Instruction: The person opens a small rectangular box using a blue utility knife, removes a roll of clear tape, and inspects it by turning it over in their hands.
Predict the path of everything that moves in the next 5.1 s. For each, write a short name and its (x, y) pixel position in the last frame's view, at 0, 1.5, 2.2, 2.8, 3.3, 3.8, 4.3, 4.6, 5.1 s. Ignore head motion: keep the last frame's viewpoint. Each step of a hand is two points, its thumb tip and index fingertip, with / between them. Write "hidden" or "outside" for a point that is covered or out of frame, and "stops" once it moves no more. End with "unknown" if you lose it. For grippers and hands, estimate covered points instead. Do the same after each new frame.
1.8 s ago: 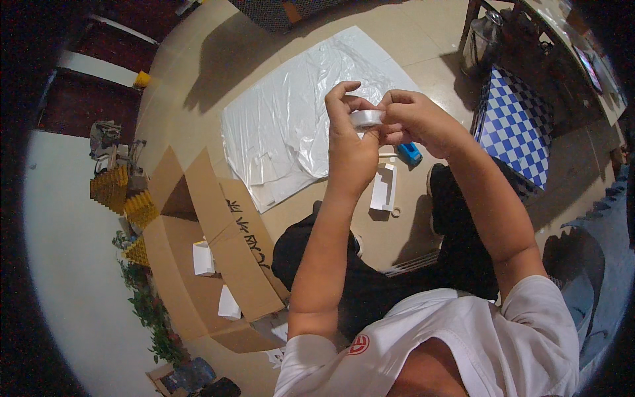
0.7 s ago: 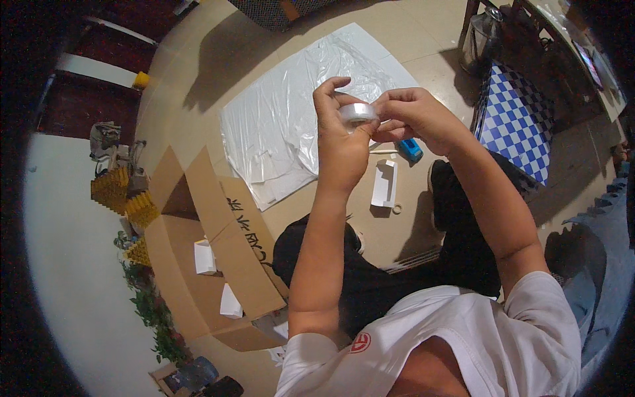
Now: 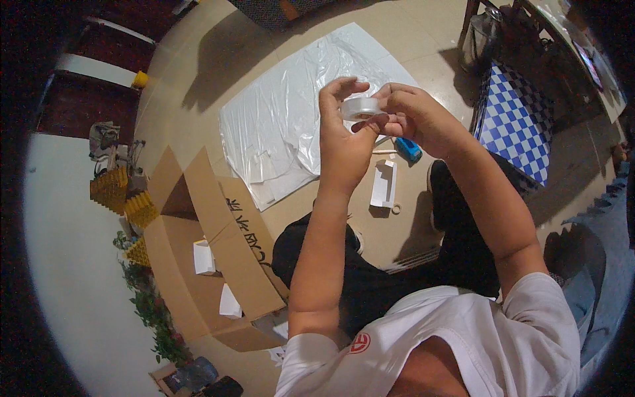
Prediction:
roll of clear tape: (361, 109) (369, 120) (370, 119) (363, 109) (367, 116) (365, 115) (350, 108) (351, 104) (360, 116)
left hand: (383, 120)/(355, 81) (374, 135)/(362, 84) (373, 132)/(347, 73) (369, 120)/(337, 76) (368, 129)/(349, 78) (369, 123)/(337, 79) (352, 115)/(322, 78) (352, 112)/(344, 86) (348, 117)/(352, 112)
right hand: (382, 100)/(371, 103) (375, 113)/(370, 121) (374, 113)/(368, 120) (382, 100)/(366, 99) (376, 107)/(371, 112) (379, 107)/(371, 112) (375, 107)/(361, 102) (367, 111)/(361, 91) (369, 120)/(369, 101)

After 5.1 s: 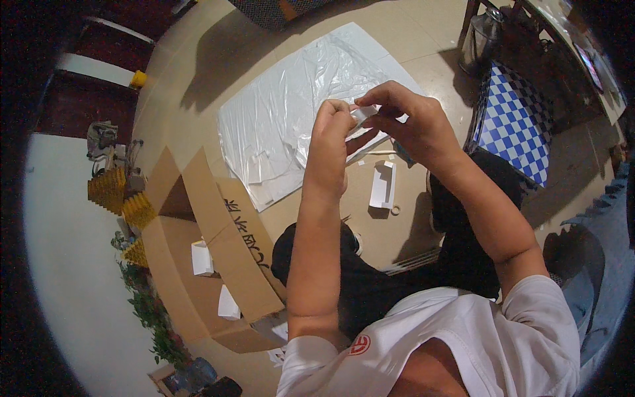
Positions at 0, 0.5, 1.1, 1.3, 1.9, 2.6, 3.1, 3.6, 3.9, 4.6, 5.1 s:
left hand: (350, 117)/(353, 112) (350, 115)/(357, 106) (355, 114)/(363, 94) (356, 113)/(365, 92) (341, 112)/(356, 91) (344, 114)/(362, 98) (343, 102)/(365, 101) (323, 98)/(361, 99) (324, 101)/(365, 106) (315, 105)/(357, 114) (323, 99)/(350, 104)
right hand: (371, 120)/(370, 101) (377, 113)/(375, 95) (380, 107)/(378, 92) (381, 106)/(378, 91) (380, 102)/(372, 90) (389, 109)/(379, 104) (390, 112)/(376, 105) (382, 107)/(368, 101) (382, 113)/(371, 110) (377, 123)/(364, 113) (378, 106)/(368, 105)

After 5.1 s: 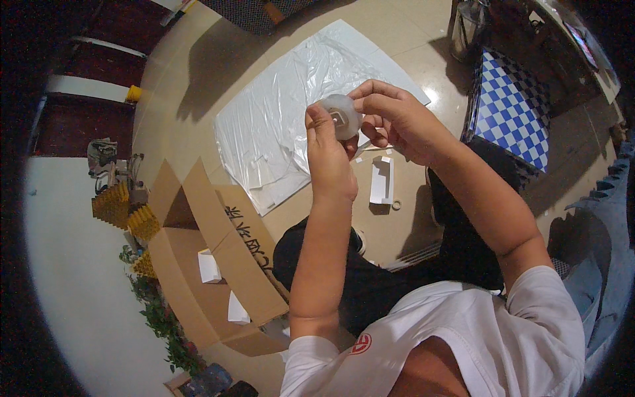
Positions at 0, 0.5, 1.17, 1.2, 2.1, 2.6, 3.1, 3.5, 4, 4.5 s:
roll of clear tape: (338, 117) (339, 122) (338, 122) (338, 122) (333, 119) (336, 122) (334, 121) (333, 123) (338, 122) (348, 129)
left hand: (305, 105)/(334, 106) (312, 116)/(343, 112) (305, 117)/(328, 109) (305, 117)/(329, 109) (303, 116)/(323, 110) (302, 120)/(326, 111) (302, 117)/(330, 108) (303, 118)/(332, 110) (317, 112)/(341, 113) (334, 115)/(349, 117)
right hand: (360, 106)/(351, 106) (360, 117)/(352, 110) (357, 114)/(350, 109) (357, 115)/(350, 108) (355, 105)/(349, 110) (354, 108)/(348, 110) (354, 105)/(347, 109) (352, 111)/(345, 111) (355, 119)/(338, 102) (358, 122)/(352, 111)

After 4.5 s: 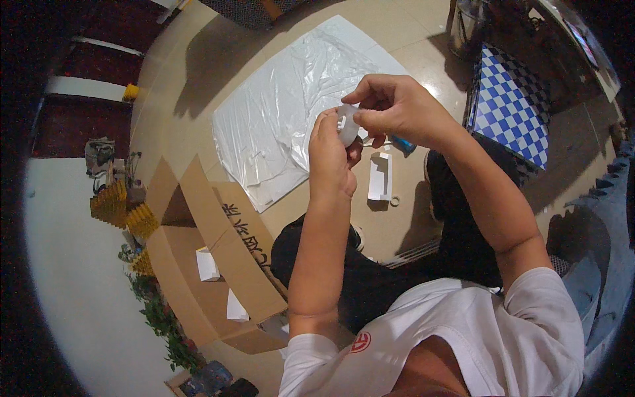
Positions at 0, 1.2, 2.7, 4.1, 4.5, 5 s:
roll of clear tape: (345, 124) (352, 104) (351, 108) (348, 103) stops
left hand: (332, 110)/(346, 113) (339, 106)/(338, 103) (340, 106)/(334, 111) (336, 109)/(333, 105) (338, 106)/(332, 105) (345, 99)/(333, 102)
right hand: (355, 118)/(349, 106) (361, 112)/(354, 94) (360, 114)/(351, 97) (362, 105)/(352, 85) stops

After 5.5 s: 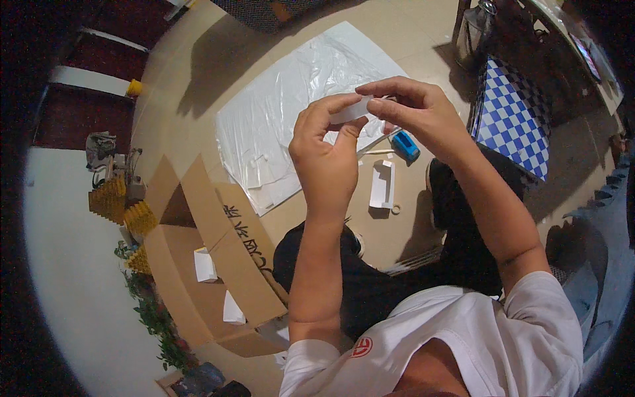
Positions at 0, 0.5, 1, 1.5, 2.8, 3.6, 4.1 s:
roll of clear tape: (351, 110) (359, 115) (362, 120) stops
left hand: (363, 116)/(355, 99) (369, 120)/(361, 106) (372, 122)/(362, 106) (373, 126)/(366, 109) (366, 126)/(358, 107) (362, 120)/(354, 106) (369, 124)/(362, 109)
right hand: (373, 107)/(366, 97) (381, 108)/(372, 106) (379, 105)/(379, 111) (382, 107)/(382, 115) (381, 111)/(372, 111) (381, 113)/(373, 109) (379, 113)/(378, 113)

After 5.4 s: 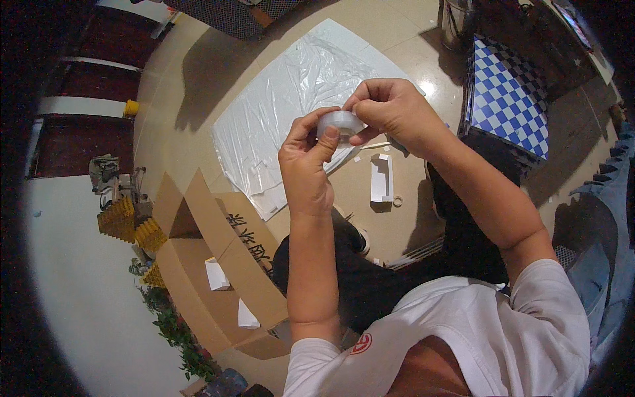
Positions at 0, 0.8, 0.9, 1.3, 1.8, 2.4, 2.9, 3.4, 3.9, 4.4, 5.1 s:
roll of clear tape: (339, 126) (337, 125) (335, 125) (328, 125) (332, 138) (318, 130) (332, 113) (339, 106) (337, 105) (338, 105) (328, 106)
left hand: (334, 125)/(328, 110) (333, 127)/(328, 111) (329, 126)/(324, 111) (320, 124)/(315, 111) (331, 130)/(331, 118) (301, 120)/(308, 110) (305, 115)/(311, 93) (341, 123)/(318, 84) (340, 115)/(318, 84) (338, 112)/(319, 88) (318, 112)/(304, 88)
right hand: (352, 109)/(347, 113) (354, 108)/(343, 111) (354, 109)/(341, 111) (349, 113)/(342, 111) (363, 126)/(354, 115) (342, 120)/(338, 101) (349, 102)/(334, 93) (357, 102)/(340, 105) (356, 103)/(347, 109) (356, 100)/(352, 109) (344, 90)/(347, 85)

